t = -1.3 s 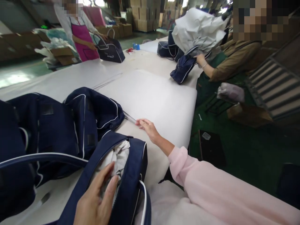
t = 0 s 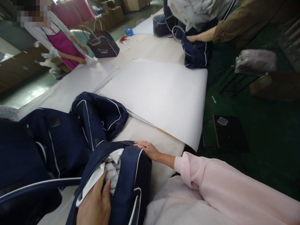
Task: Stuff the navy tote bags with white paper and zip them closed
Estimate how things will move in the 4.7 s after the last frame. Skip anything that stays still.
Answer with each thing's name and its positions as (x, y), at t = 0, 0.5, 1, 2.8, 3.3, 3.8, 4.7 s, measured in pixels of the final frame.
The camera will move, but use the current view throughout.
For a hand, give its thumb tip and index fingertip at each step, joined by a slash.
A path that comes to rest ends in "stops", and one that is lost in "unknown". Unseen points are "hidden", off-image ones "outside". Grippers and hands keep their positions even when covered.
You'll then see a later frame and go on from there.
navy tote bag with white piping: (115, 184) (122, 176) (122, 185) (131, 189) (129, 185) outside outside
crumpled white stuffing paper: (105, 172) (111, 165) (114, 177) hidden hidden (132, 221) outside
left hand: (109, 181)/(106, 166) (127, 168)/(131, 159) (152, 177)/(147, 163) (134, 176)/(136, 174) (132, 180)/(136, 167) (129, 208)/(136, 192) outside
right hand: (138, 145)/(133, 146) (140, 145)/(135, 146) (140, 152)/(136, 150) (126, 181)/(120, 177) (131, 185)/(133, 187) (125, 196)/(123, 203) outside

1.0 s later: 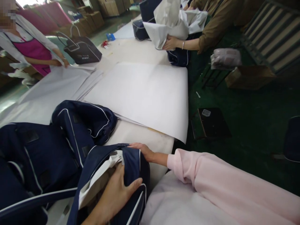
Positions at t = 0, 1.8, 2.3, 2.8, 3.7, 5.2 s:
navy tote bag with white piping: (112, 186) (120, 187) (118, 184) outside outside outside
crumpled white stuffing paper: (101, 178) hidden hidden (120, 218) outside hidden
left hand: (139, 171)/(135, 161) (123, 175)/(126, 174) (120, 178)/(125, 165) (118, 205)/(124, 189) outside outside
right hand: (130, 152)/(126, 151) (114, 180)/(106, 178) (119, 183)/(121, 185) (112, 194)/(111, 201) outside unknown

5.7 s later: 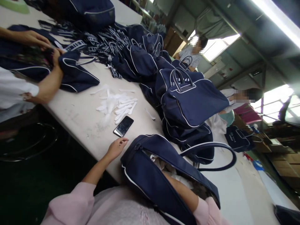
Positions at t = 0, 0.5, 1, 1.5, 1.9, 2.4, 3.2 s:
navy tote bag with white piping: (168, 175) (168, 173) (180, 183) (183, 184) (182, 184) (178, 178) (208, 211)
crumpled white stuffing paper: hidden (177, 166) (187, 179) (185, 177) (186, 176) (183, 173) (183, 173)
left hand: (129, 142)/(130, 142) (125, 147)/(124, 147) (151, 147)/(149, 142) (148, 146)/(149, 145) (151, 138)/(145, 139) (145, 141)/(141, 142) (207, 194)/(199, 200)

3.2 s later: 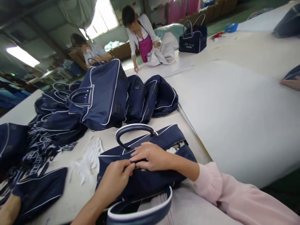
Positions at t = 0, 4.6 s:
navy tote bag with white piping: (148, 169) (169, 131)
left hand: (133, 164)/(129, 177) (163, 120)/(158, 113)
right hand: (137, 166)/(130, 163) (171, 122)/(176, 113)

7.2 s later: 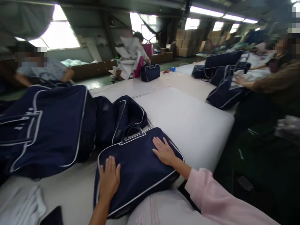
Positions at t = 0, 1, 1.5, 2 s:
navy tote bag with white piping: (136, 170) (135, 170) (131, 170) (126, 159)
left hand: (116, 165)/(108, 157) (118, 167)/(116, 158) (109, 169)/(112, 159) unknown
right hand: (155, 146)/(155, 135) (144, 133)/(147, 128) (130, 131)/(134, 131) (159, 131)/(162, 128)

